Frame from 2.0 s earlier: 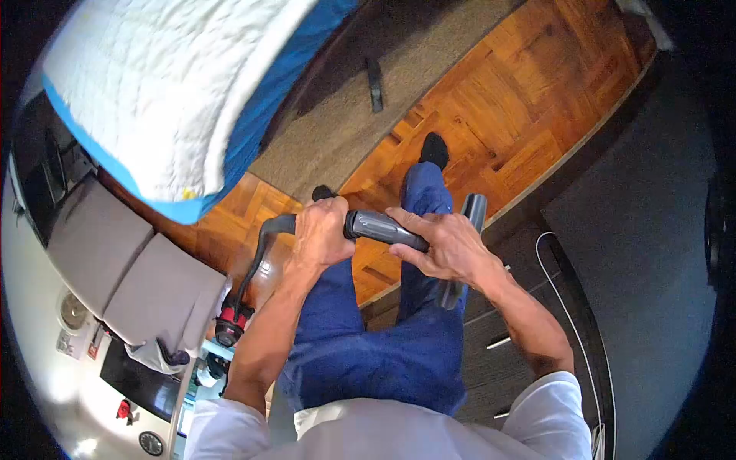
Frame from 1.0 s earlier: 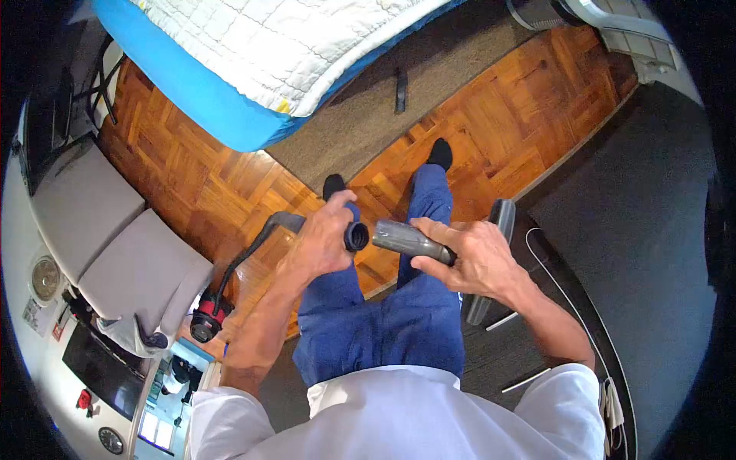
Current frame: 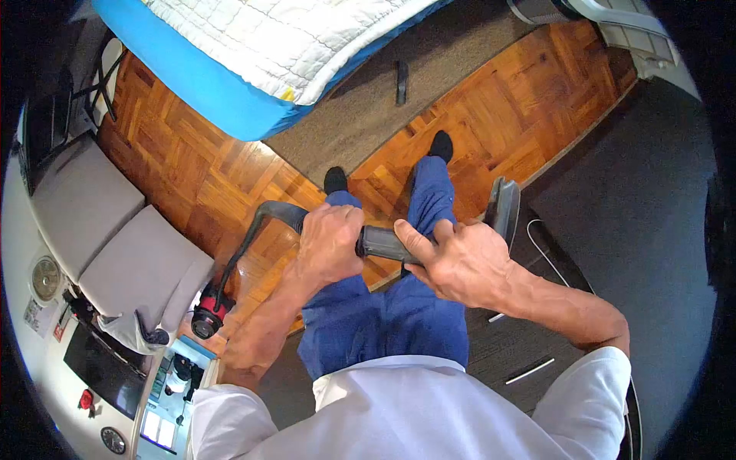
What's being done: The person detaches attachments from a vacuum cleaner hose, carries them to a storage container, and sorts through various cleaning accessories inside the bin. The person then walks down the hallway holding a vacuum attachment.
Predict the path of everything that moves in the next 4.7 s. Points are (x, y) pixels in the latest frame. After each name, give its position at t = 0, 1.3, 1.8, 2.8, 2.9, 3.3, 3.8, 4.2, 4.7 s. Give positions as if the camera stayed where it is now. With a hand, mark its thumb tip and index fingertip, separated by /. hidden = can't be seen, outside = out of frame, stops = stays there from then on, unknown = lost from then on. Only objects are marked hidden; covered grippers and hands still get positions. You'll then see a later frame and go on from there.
gray Shark vacuum nozzle: (431, 250) (420, 258) (419, 265) (399, 264) (381, 288) (319, 440) outside outside outside
black ribbed vacuum hose: (287, 214) (278, 218) (281, 222) (251, 268) (246, 286) (224, 357) (210, 425) (239, 440) outside
left hand: (357, 241)/(355, 228) (352, 239)/(347, 227) (351, 242)/(346, 234) (342, 290)/(328, 256) (334, 310)/(317, 276) (280, 385)/(207, 342) outside outside outside
right hand: (416, 266)/(407, 221) (409, 275)/(401, 227) (400, 276)/(407, 250) (355, 322)/(363, 304) (379, 307)/(384, 293) (281, 400)/(279, 370) (236, 459)/(224, 456) outside outside

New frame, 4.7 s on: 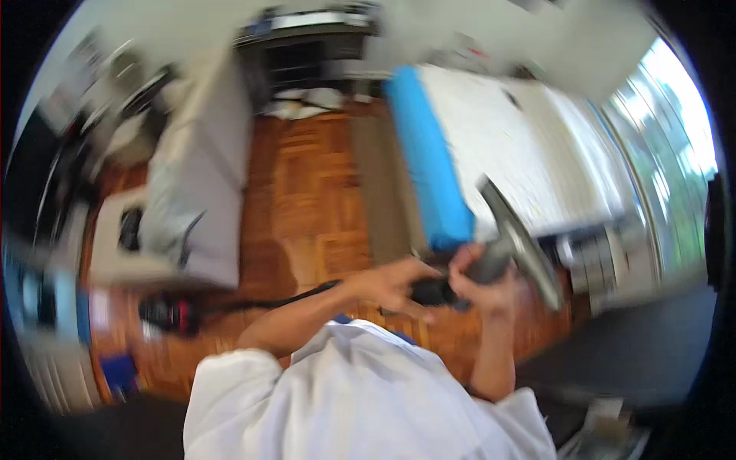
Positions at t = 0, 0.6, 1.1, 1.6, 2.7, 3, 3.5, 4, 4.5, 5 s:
gray Shark vacuum nozzle: (497, 255) (529, 291) (540, 307) (540, 321) (538, 310) (537, 304) (526, 284) (524, 270) (520, 268) (519, 300)
black ribbed vacuum hose: (428, 292) (420, 274) (430, 276) (431, 279) (415, 292) (413, 292) (407, 296) (402, 288) (401, 281) (401, 272)
left hand: (433, 323)/(442, 301) (416, 284)/(420, 268) (429, 284)/(435, 267) (431, 284)/(437, 268) (411, 302)/(423, 289) (407, 301)/(421, 287) (396, 303)/(412, 293) (394, 302)/(408, 297) (403, 299)/(406, 288) (400, 285)/(407, 272)
right hand: (461, 279)/(473, 252) (510, 288)/(519, 268) (524, 305)/(536, 284) (516, 311)/(533, 292) (522, 338)/(532, 305) (514, 328)/(525, 296) (513, 304)/(516, 275) (512, 285)/(512, 256) (496, 275)/(500, 248) (485, 297)/(510, 271)

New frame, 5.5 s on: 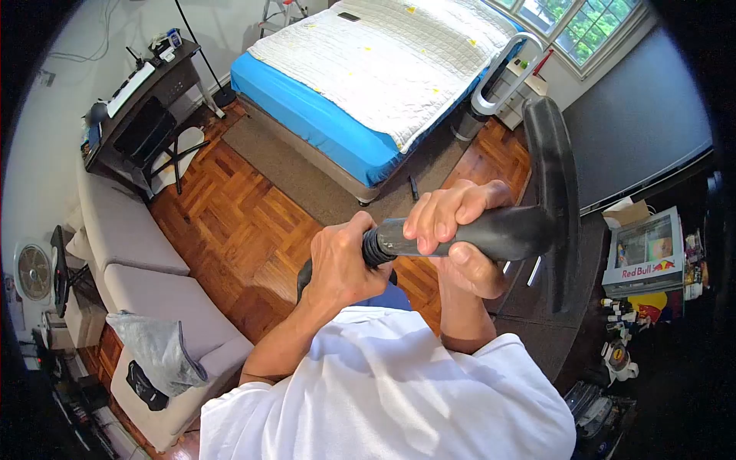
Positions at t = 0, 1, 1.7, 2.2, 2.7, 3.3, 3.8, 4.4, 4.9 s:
gray Shark vacuum nozzle: (504, 232) (516, 233) (484, 145) (490, 165) (459, 163) (275, 146) (240, 193) (244, 209) (226, 238)
black ribbed vacuum hose: (371, 247) (392, 265) (391, 242) (382, 252) (385, 260) (340, 263) (310, 274) (319, 274) (321, 279)
left hand: (383, 252)/(374, 236) (405, 268)/(397, 252) (423, 251)/(417, 237) (415, 254)/(407, 245) (425, 262)/(415, 241) (324, 237)/(316, 199) (256, 271)/(264, 223) (259, 247)/(253, 209) (253, 230)/(254, 222)
right hand: (456, 248)/(470, 211) (460, 251)/(475, 214) (438, 180)/(440, 163) (443, 205)/(443, 175) (411, 221)/(416, 189) (335, 282)/(331, 212) (308, 282)/(314, 263) (323, 280)/(325, 263) (318, 288)/(321, 264)

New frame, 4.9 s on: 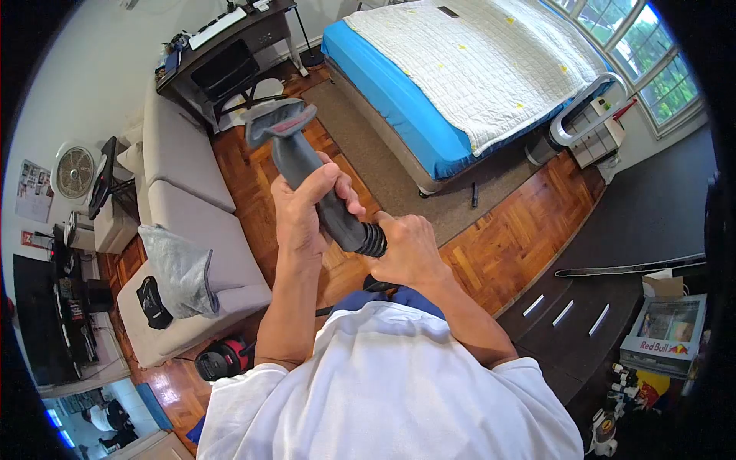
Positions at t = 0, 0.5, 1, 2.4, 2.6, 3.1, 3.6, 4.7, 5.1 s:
gray Shark vacuum nozzle: (299, 164) (284, 172) (267, 180) (285, 174) (289, 174) (283, 176) (260, 182) (239, 203) (241, 205)
black ribbed vacuum hose: (373, 240) (373, 241) (366, 235) (365, 227) (367, 227) (367, 220) (364, 209) (359, 225) (358, 229)
left hand: (329, 164)/(330, 159) (317, 168)/(319, 163) (294, 170)/(296, 171) (309, 162)/(312, 168) (314, 163)/(314, 173) (310, 162)/(309, 169) (280, 162)/(288, 168) (269, 198)/(270, 183) (271, 202)/(273, 186)
right hand: (367, 248)/(377, 226) (365, 248)/(373, 228) (362, 239)/(368, 220) (358, 234)/(367, 218) (361, 234)/(370, 216) (364, 227)/(369, 217) (352, 216)/(361, 209) (345, 223)/(356, 212) (342, 228)/(357, 215)

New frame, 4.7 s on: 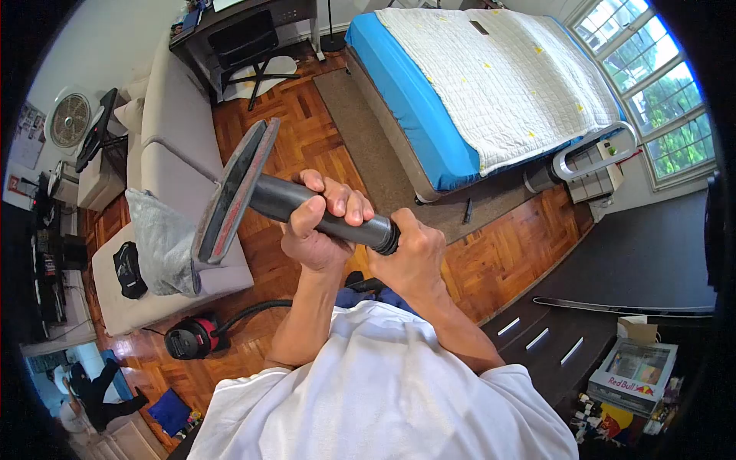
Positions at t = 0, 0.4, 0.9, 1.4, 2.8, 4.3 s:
gray Shark vacuum nozzle: (276, 199) (279, 202) (278, 194) (276, 206) (292, 209) (313, 249)
black ribbed vacuum hose: (391, 239) (391, 244) (383, 245) (382, 241) (388, 258) hidden
left hand: (314, 200)/(316, 182) (317, 206)/(320, 187) (316, 207)/(320, 185) (312, 221)/(313, 194) (334, 254)/(330, 186) (351, 249)/(344, 226)
right hand: (376, 234)/(392, 226) (373, 239)/(394, 230) (369, 244)/(386, 238) (364, 245)/(378, 236) (370, 257)/(378, 234) (388, 233)/(382, 234)

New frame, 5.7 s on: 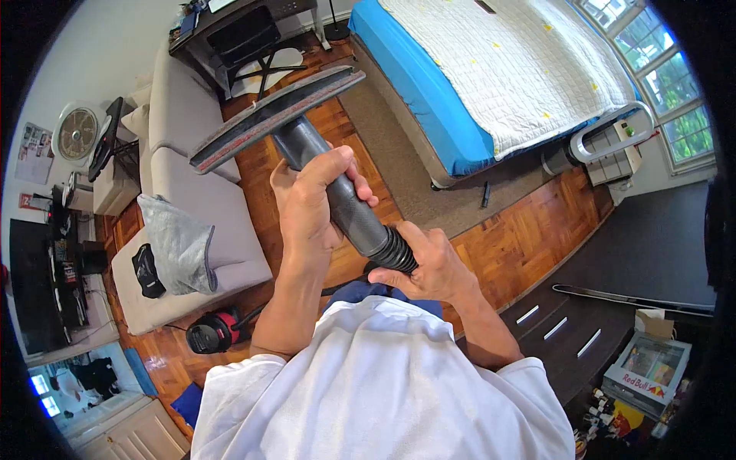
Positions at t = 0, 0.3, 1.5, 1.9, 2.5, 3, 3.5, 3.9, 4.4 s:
gray Shark vacuum nozzle: (305, 149) (321, 142) (292, 141) (292, 137) (368, 155) (256, 155) (260, 169) (250, 172) (295, 177)
black ribbed vacuum hose: (394, 252) (393, 252) (387, 238) (391, 240) (334, 307) (391, 241) (386, 238) (384, 245) (392, 240)
left hand: (345, 145)/(338, 147) (352, 136)/(347, 149) (316, 123)/(318, 141) (318, 123)/(323, 139) (378, 139)/(374, 147) (278, 142)/(290, 130) (284, 155)/(292, 142) (263, 172)/(281, 143) (338, 177)/(317, 152)
right hand: (370, 281)/(394, 240) (371, 273)/(389, 244) (368, 250)/(393, 240) (375, 252)/(385, 240) (345, 317)/(339, 279) (370, 262)/(398, 240) (359, 253)/(391, 235) (354, 255)/(386, 229) (364, 251)/(386, 217)

